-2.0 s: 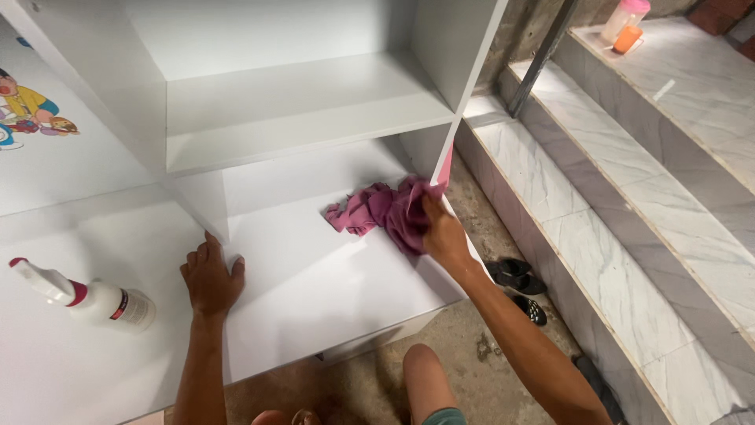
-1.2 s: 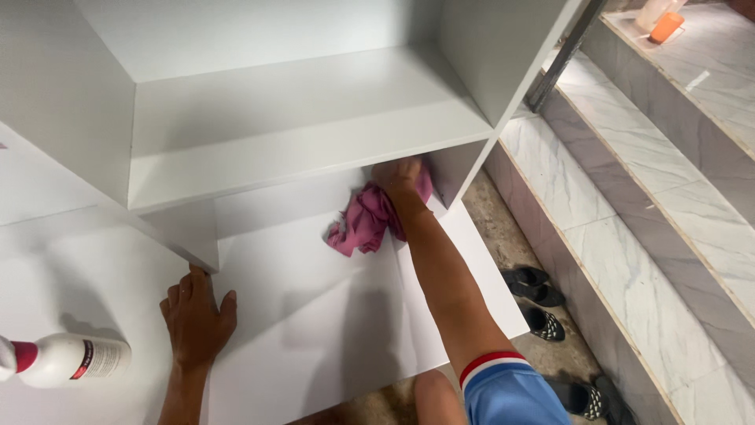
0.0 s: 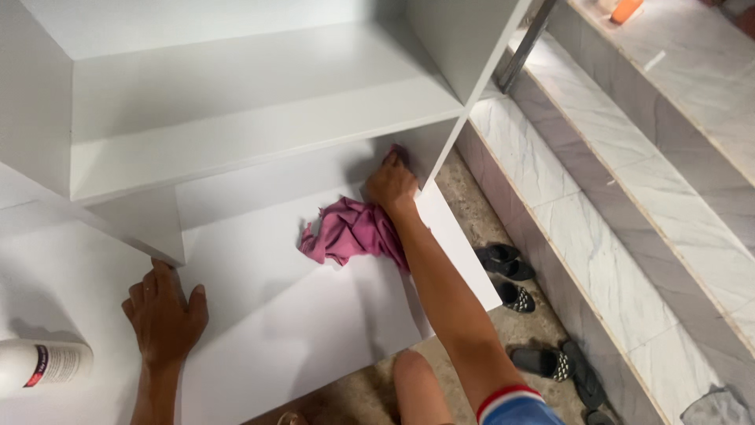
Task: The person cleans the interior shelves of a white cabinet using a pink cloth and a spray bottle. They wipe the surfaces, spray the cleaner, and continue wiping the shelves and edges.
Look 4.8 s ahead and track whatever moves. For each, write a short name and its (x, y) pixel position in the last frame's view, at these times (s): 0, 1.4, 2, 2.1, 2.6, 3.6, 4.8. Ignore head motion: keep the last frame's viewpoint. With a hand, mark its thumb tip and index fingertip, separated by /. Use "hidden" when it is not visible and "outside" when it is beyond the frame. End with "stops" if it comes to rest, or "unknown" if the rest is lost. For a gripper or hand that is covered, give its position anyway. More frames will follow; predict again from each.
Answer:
pink cloth: (354, 231) (389, 260) (394, 279) (390, 279) (385, 279) (392, 281) (392, 280)
white and red spray bottle: (33, 364) (33, 364) (198, 315) (274, 281) (377, 191) (368, 161) (354, 140)
left hand: (199, 295)/(157, 264) (63, 364)/outside (228, 303)/(212, 264) (301, 281)/(296, 242) (376, 208)/(383, 191) (377, 175)/(384, 157) (357, 154)/(354, 136)
right hand: (376, 178)/(397, 157) (420, 246)/(441, 230) (443, 267)/(444, 244) (442, 267)/(443, 244) (438, 269)/(437, 248) stops

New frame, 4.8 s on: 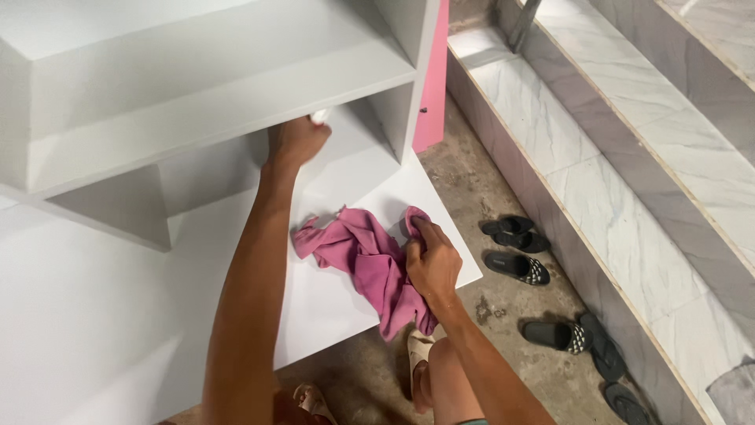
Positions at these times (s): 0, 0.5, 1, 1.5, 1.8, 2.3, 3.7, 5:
pink cloth: (369, 260) (346, 247) (349, 240) (342, 240) (335, 230) (336, 227) (329, 242) (334, 240)
white and red spray bottle: (316, 120) (153, 257) (106, 267) (103, 270) (104, 272) (106, 270) (126, 278) (100, 283)
left hand: (325, 134)/(323, 116) (168, 247)/(152, 235) (143, 267)/(72, 255) (157, 273)/(86, 263) (156, 274)/(84, 263) (158, 271)/(89, 263) (149, 258)/(108, 244) (154, 287)/(94, 272)
right hand: (415, 247)/(411, 225) (364, 200)/(379, 168) (375, 188)/(393, 166) (363, 183)/(393, 156) (356, 168)/(390, 144) (356, 165)/(383, 140) (358, 151)/(372, 147) (351, 135)/(355, 122)

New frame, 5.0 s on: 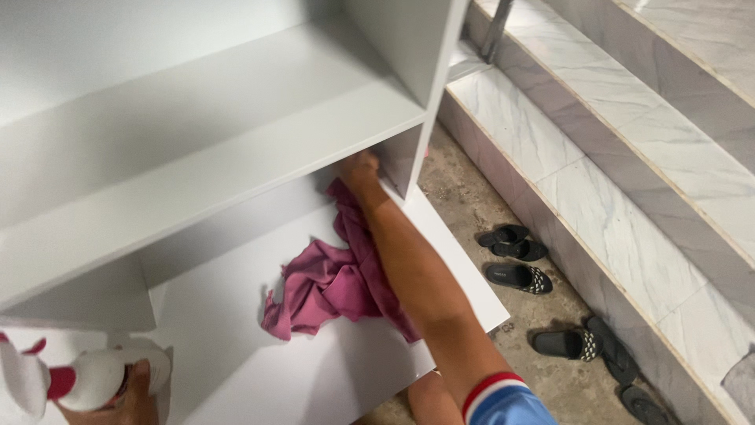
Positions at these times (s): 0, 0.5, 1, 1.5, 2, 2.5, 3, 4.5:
pink cloth: (336, 281) (351, 283) (354, 278) (350, 274) (350, 274) (361, 265) (345, 273) (352, 268)
white and red spray bottle: (77, 379) (84, 384) (96, 376) (91, 369) (80, 375) (77, 385) (86, 379) (92, 377)
left hand: (142, 372)/(68, 366) (154, 375)/(82, 378) (156, 367)/(92, 372) (154, 366)/(82, 370) (144, 379)/(39, 402) (138, 381)/(48, 401) (135, 381)/(42, 382) (135, 377)/(55, 375)
right hand: (343, 169)/(345, 154) (353, 177)/(357, 173) (358, 181)/(356, 183) (354, 177)/(359, 180) (334, 273)/(303, 254) (294, 272)/(313, 241) (342, 174)/(345, 179) (348, 175)/(350, 170)

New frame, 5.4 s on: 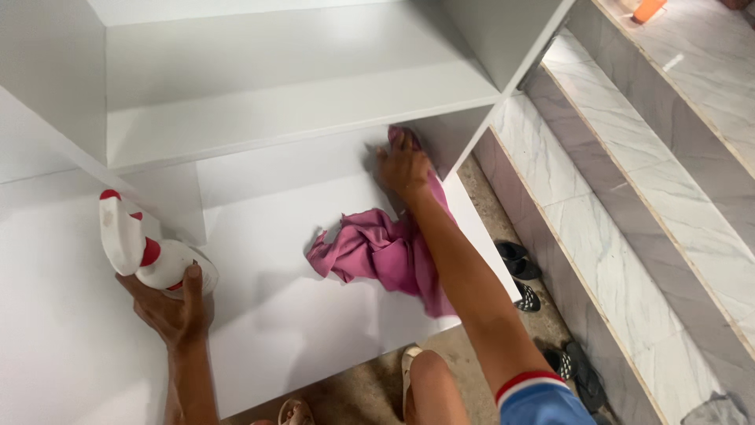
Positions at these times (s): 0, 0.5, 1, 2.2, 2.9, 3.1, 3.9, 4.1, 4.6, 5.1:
pink cloth: (387, 248) (379, 227) (374, 219) (348, 226) (375, 210) (314, 222) (377, 275) (379, 274) (371, 270) (374, 277)
white and red spray bottle: (155, 256) (154, 261) (164, 255) (161, 252) (167, 251) (161, 252) (147, 270) (205, 299) (291, 263) (296, 254)
left hand: (193, 271)/(133, 255) (191, 273)/(124, 256) (201, 268)/(126, 257) (204, 267)/(142, 253) (207, 267)/(147, 252) (204, 269)/(140, 254) (184, 252)/(136, 230) (250, 293)/(223, 254) (312, 279)/(313, 242) (313, 271)/(315, 232)
right hand: (376, 151)/(399, 134) (296, 174)/(277, 154) (286, 196)/(293, 197) (311, 162)/(306, 151) (290, 162)/(293, 147) (206, 221)/(193, 194) (388, 205)/(380, 213) (368, 212)/(363, 219) (355, 220)/(348, 211) (352, 221)/(347, 207)

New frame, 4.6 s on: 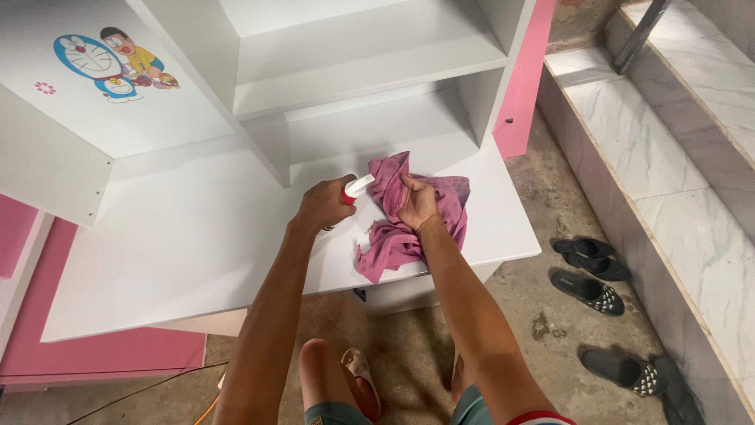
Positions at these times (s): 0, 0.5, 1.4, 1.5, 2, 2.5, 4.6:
pink cloth: (407, 218) (408, 223) (409, 221) (409, 220) (440, 227) (422, 217) (391, 169)
white and red spray bottle: (342, 201) (347, 195) (346, 198) (342, 195) (233, 199) (236, 201) (236, 206)
left hand: (356, 214)/(360, 188) (358, 209)/(362, 181) (362, 206)/(366, 183) (358, 203)/(361, 178) (239, 183)/(234, 182) (261, 197)/(235, 191) (251, 208)/(228, 196)
right hand: (396, 176)/(391, 168) (392, 176)/(390, 165) (396, 177)/(396, 165) (401, 174)/(398, 165) (417, 128)/(426, 107) (413, 107)/(414, 102) (295, 151)/(291, 141)

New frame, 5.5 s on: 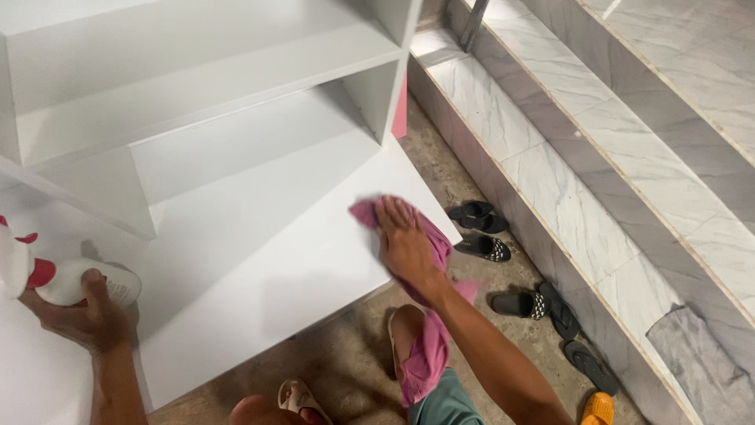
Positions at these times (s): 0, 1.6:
pink cloth: (425, 277) (446, 246)
left hand: (91, 279)/(45, 267) (188, 325)/(164, 319)
right hand: (381, 231)/(378, 204) (434, 198)/(418, 182)

